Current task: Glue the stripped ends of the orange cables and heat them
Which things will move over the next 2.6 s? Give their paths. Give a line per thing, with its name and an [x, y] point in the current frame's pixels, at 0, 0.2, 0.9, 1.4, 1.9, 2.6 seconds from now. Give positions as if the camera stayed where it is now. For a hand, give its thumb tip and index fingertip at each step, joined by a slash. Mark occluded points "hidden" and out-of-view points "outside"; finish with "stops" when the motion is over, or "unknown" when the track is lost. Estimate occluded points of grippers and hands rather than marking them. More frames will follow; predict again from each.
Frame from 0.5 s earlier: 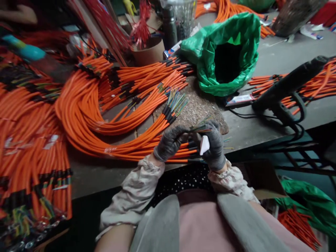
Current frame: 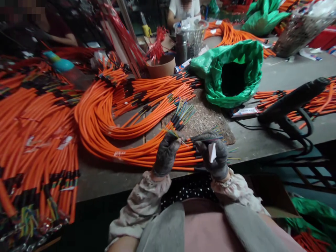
white glue tube: [212, 151] [204, 161] [210, 149] [200, 152] [192, 169] [211, 149]
orange cable with stripped wires: [184, 142] [182, 143] [183, 142] [173, 146] [176, 144] [182, 149]
left hand: [181, 138]/[181, 141] [171, 140]/[173, 142] [172, 142]/[174, 143] [178, 162]/[168, 143] [171, 135]/[175, 143] [209, 188]/[212, 190]
right hand: [197, 145]/[194, 145] [187, 150]/[186, 151] [193, 143]/[192, 143] [181, 147]/[185, 147] [180, 151]/[180, 156] [195, 151]/[201, 149]

